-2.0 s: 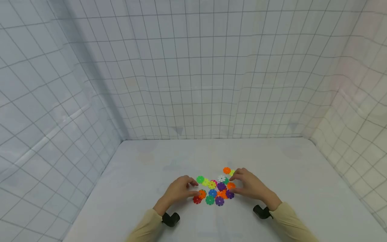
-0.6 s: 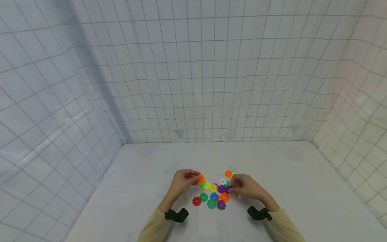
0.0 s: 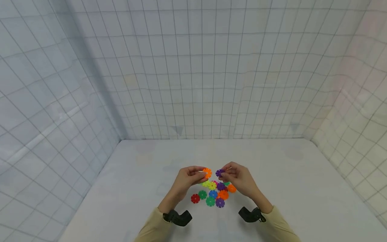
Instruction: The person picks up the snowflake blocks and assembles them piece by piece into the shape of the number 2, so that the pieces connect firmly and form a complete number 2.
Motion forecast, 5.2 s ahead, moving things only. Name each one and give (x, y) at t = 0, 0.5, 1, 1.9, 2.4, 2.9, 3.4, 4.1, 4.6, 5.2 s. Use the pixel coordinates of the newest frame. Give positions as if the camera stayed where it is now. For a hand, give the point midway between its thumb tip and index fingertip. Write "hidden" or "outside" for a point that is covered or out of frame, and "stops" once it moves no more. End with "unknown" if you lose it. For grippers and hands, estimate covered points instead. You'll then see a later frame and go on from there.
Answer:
purple snowflake block: (220, 173) (219, 174) (218, 174) (218, 176) (218, 178) (217, 174) (217, 174) (213, 173) stops
left hand: (199, 172) (200, 172) (201, 171) (203, 177) (204, 180) (203, 176) (202, 174) (200, 174) (199, 172) (199, 171)
right hand: (215, 174) (216, 175) (214, 175) (214, 179) (214, 180) (214, 177) (214, 176) (218, 174) (226, 186) (227, 184)

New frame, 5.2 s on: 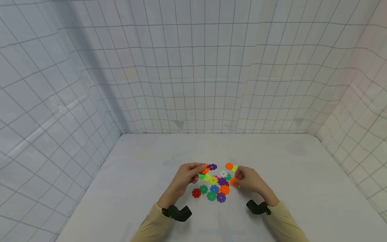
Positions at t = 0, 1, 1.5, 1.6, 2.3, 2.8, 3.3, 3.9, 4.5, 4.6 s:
orange snowflake block: (233, 182) (225, 170) (224, 173) (224, 173) stops
right hand: (228, 180) (220, 170) (219, 171) (218, 172) (217, 171) (220, 167) stops

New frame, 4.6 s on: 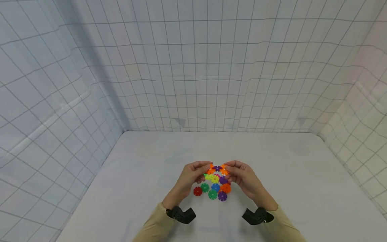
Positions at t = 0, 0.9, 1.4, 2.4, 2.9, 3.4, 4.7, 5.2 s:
orange snowflake block: (210, 169) hidden hidden (199, 168) (201, 168) (201, 169) (200, 172) (196, 170)
purple snowflake block: (217, 168) (211, 167) (210, 166) (208, 166) (210, 166) (209, 167) (207, 169) (202, 166)
orange snowflake block: (224, 169) (218, 167) (217, 166) (215, 165) (216, 165) (217, 166) (214, 168) (210, 165)
orange snowflake block: (226, 188) (226, 188) (226, 188) (223, 170) (223, 169) (223, 170) (220, 173) (216, 169)
right hand: (219, 167) (218, 181) (220, 189) (221, 171) (220, 172) (219, 175) (215, 177) (223, 173)

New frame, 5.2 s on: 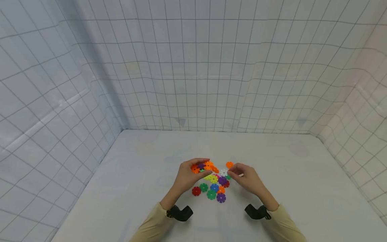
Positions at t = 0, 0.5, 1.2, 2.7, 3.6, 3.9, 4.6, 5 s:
left hand: (204, 166) (204, 167) (204, 166) (204, 167) (206, 169) (208, 170) (207, 176) (208, 176)
right hand: (221, 173) (215, 181) (222, 179) (222, 175) (221, 177) (221, 177) (219, 179) (219, 180)

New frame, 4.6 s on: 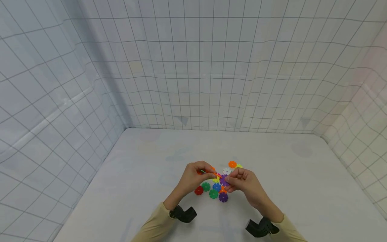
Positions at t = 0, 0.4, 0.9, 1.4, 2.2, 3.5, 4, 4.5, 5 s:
orange snowflake block: (200, 172) (199, 173) (199, 173) (199, 174) (211, 149) (214, 145) (211, 147) (213, 144) (212, 147)
purple snowflake block: hidden hidden hidden (204, 172) (219, 150) (222, 146) (217, 149) (219, 147) (218, 151)
orange snowflake block: (212, 169) (213, 169) (211, 171) (210, 172) (225, 152) (228, 148) (225, 151) (225, 151) (224, 154)
orange snowflake block: (218, 175) (218, 175) (217, 176) (216, 178) (229, 158) (232, 155) (227, 158) (226, 159) (225, 162)
purple snowflake block: (224, 180) (224, 180) (223, 183) (221, 185) (232, 166) (234, 163) (228, 165) (225, 166) (225, 169)
red snowflake block: (199, 190) (199, 190) (199, 190) (199, 190) (199, 190) (211, 175) (223, 172) (221, 171) (222, 175)
left hand: (210, 175) (210, 175) (210, 178) (210, 174) (198, 182) (205, 177) (215, 174) stops
right hand: (221, 179) (221, 179) (220, 179) (215, 183) (228, 165) (230, 161) (225, 165) (222, 168) (222, 171)

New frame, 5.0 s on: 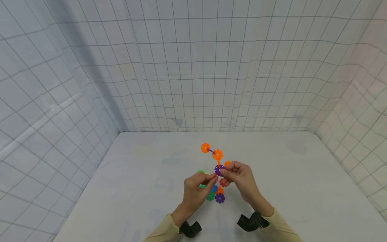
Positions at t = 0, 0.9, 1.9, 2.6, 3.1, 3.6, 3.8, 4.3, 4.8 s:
orange snowflake block: (206, 148) (205, 146) (207, 153) (206, 154) (204, 156) (207, 149) (208, 149) (203, 153) (201, 156)
orange snowflake block: (219, 163) (223, 156) (227, 155) (226, 156) (223, 158) (227, 154) (227, 154) (223, 157) (221, 159)
purple snowflake block: (220, 170) (224, 163) (231, 160) (230, 161) (228, 163) (231, 160) (231, 160) (227, 163) (225, 165)
red snowflake block: (216, 176) (223, 171) (234, 168) (232, 169) (231, 171) (234, 167) (234, 167) (230, 170) (228, 173)
green snowflake block: (203, 186) (203, 186) (203, 186) (204, 189) (203, 187) (209, 186) (211, 185) (222, 182) (223, 183)
left hand: (210, 178) (209, 179) (197, 188) (198, 188) (196, 186) (202, 186) (204, 185) (213, 183) (214, 184)
right hand: (217, 172) (220, 164) (227, 158) (226, 159) (223, 160) (225, 158) (226, 157) (222, 160) (220, 162)

